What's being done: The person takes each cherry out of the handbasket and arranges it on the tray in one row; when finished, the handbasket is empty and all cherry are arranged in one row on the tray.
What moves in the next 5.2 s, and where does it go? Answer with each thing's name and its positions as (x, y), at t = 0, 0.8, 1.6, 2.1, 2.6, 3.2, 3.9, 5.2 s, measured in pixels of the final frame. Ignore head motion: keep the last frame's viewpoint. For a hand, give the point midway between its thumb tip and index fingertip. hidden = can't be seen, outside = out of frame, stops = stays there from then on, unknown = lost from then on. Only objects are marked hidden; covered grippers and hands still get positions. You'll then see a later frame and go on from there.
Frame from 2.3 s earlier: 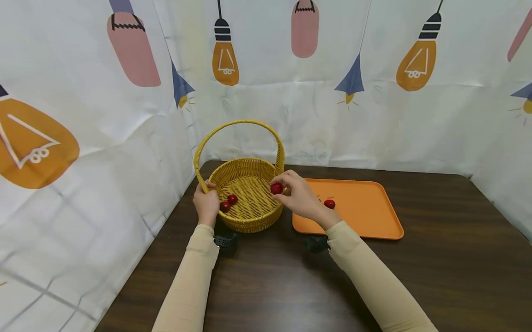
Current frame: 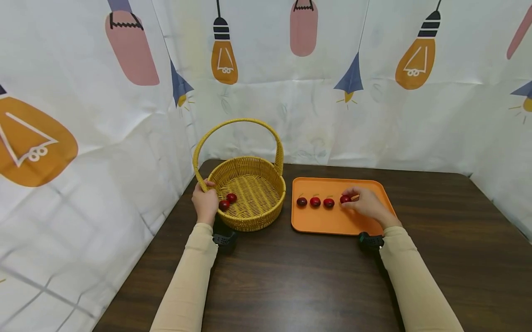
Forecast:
right hand: (336, 201) (335, 204) (333, 205) (334, 205) (336, 201) (328, 189) (280, 192) (230, 198)

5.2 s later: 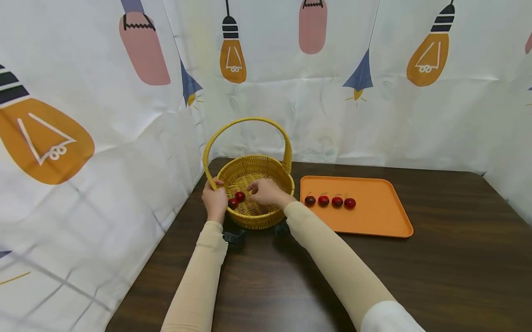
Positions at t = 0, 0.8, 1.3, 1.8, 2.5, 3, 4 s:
red cherry: (239, 196) (241, 198) (243, 200) (250, 197) (268, 185) (279, 185) (326, 186)
right hand: (239, 196) (231, 199) (231, 204) (238, 200) (255, 188) (269, 187) (317, 188)

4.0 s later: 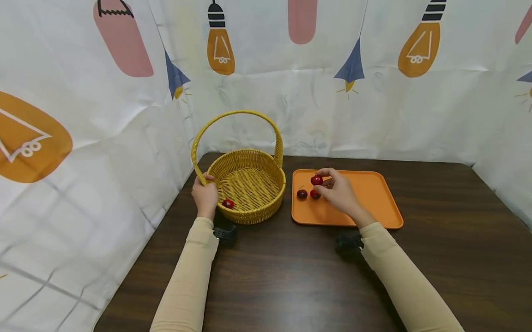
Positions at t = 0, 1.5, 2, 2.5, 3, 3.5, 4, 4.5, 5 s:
red cherry: (317, 180) (356, 185) (354, 191) (356, 195) stops
right hand: (308, 182) (349, 186) (347, 193) (349, 197) (352, 194) (335, 179) (287, 182) (242, 191) (225, 198)

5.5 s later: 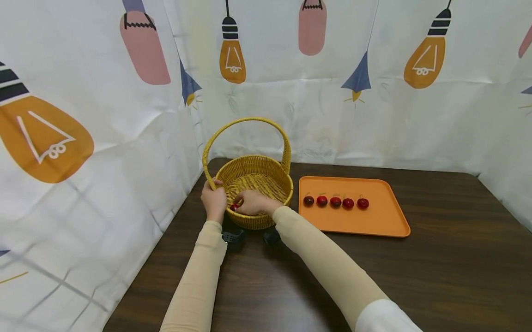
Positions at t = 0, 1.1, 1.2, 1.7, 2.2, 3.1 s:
red cherry: (235, 207) (240, 208) (240, 208) (258, 191) (297, 186) (368, 189)
right hand: (224, 209) (227, 215) (229, 215) (247, 194) (286, 189) (360, 190)

